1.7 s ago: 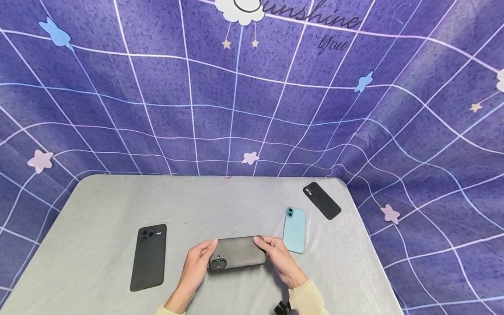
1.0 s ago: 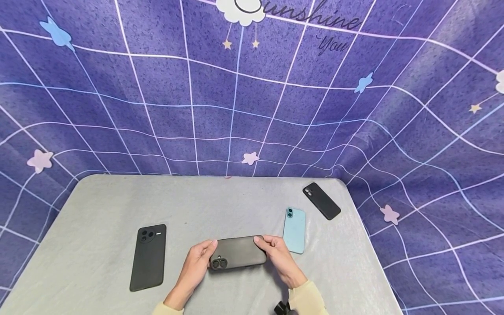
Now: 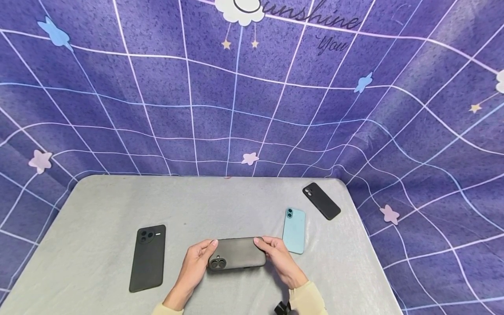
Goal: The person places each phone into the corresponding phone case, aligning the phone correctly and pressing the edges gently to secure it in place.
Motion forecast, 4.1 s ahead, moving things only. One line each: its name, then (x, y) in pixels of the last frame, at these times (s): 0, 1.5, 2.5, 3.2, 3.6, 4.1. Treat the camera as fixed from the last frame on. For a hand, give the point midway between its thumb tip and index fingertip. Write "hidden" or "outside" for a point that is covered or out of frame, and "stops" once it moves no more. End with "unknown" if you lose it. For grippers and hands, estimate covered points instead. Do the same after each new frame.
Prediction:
dark phone in a black case: (237, 253) (238, 251) (240, 247) (238, 245) (237, 243) (237, 241)

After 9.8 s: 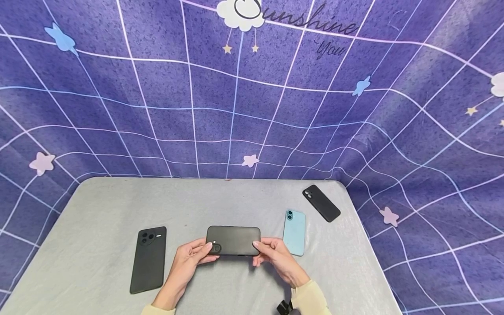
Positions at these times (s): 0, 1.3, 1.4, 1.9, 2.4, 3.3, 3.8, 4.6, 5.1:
dark phone in a black case: (233, 241) (232, 239) (232, 239) (232, 245) (230, 248) (232, 253) (233, 250) (226, 254) (224, 253)
left hand: (208, 242) (207, 242) (207, 243) (205, 237) (203, 238) (207, 240) (206, 244) (202, 239) (206, 232)
right hand: (248, 247) (248, 248) (248, 248) (248, 251) (247, 256) (245, 244) (246, 244) (251, 245) (265, 243)

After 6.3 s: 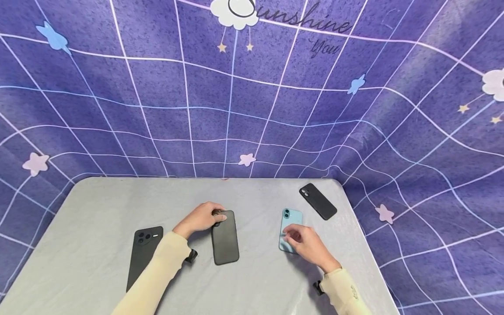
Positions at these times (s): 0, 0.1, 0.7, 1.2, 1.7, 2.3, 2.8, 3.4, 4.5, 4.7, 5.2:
left hand: (222, 214) (222, 215) (221, 217) (226, 218) (261, 230) (277, 217) (283, 216) (285, 221) stops
right hand: (278, 236) (280, 235) (291, 230) (299, 226) (308, 222) (312, 208) (317, 199) (315, 205) stops

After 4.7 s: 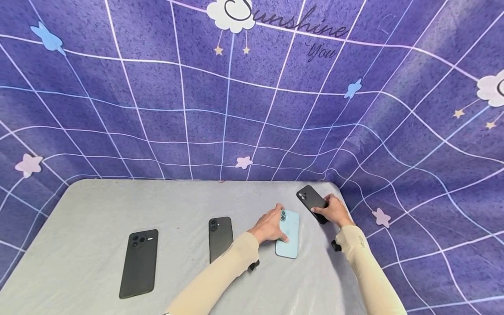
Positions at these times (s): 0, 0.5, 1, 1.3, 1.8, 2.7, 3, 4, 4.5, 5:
light blue phone: (287, 234) (286, 235) (286, 236) (287, 236) (285, 240) (271, 242) (269, 239) (271, 235) stops
black phone case: (314, 204) (316, 205) (315, 208) (313, 209) (310, 214) (301, 230) (299, 231) (290, 231) (283, 233) (280, 233)
left hand: (281, 224) (278, 225) (276, 222) (276, 224) (273, 229) (258, 232) (255, 230) (259, 227) stops
right hand: (314, 205) (314, 206) (318, 206) (316, 209) (313, 215) (305, 231) (304, 232) (295, 232) (288, 233) (287, 233)

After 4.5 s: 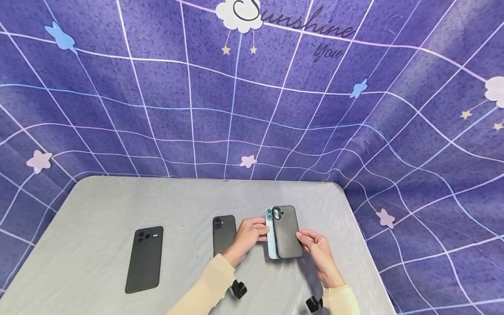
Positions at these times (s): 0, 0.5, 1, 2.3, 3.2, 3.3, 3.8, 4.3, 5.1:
right hand: (292, 232) (290, 232) (287, 233) (285, 235) (282, 236) (282, 235) (282, 236) (280, 238) (286, 240)

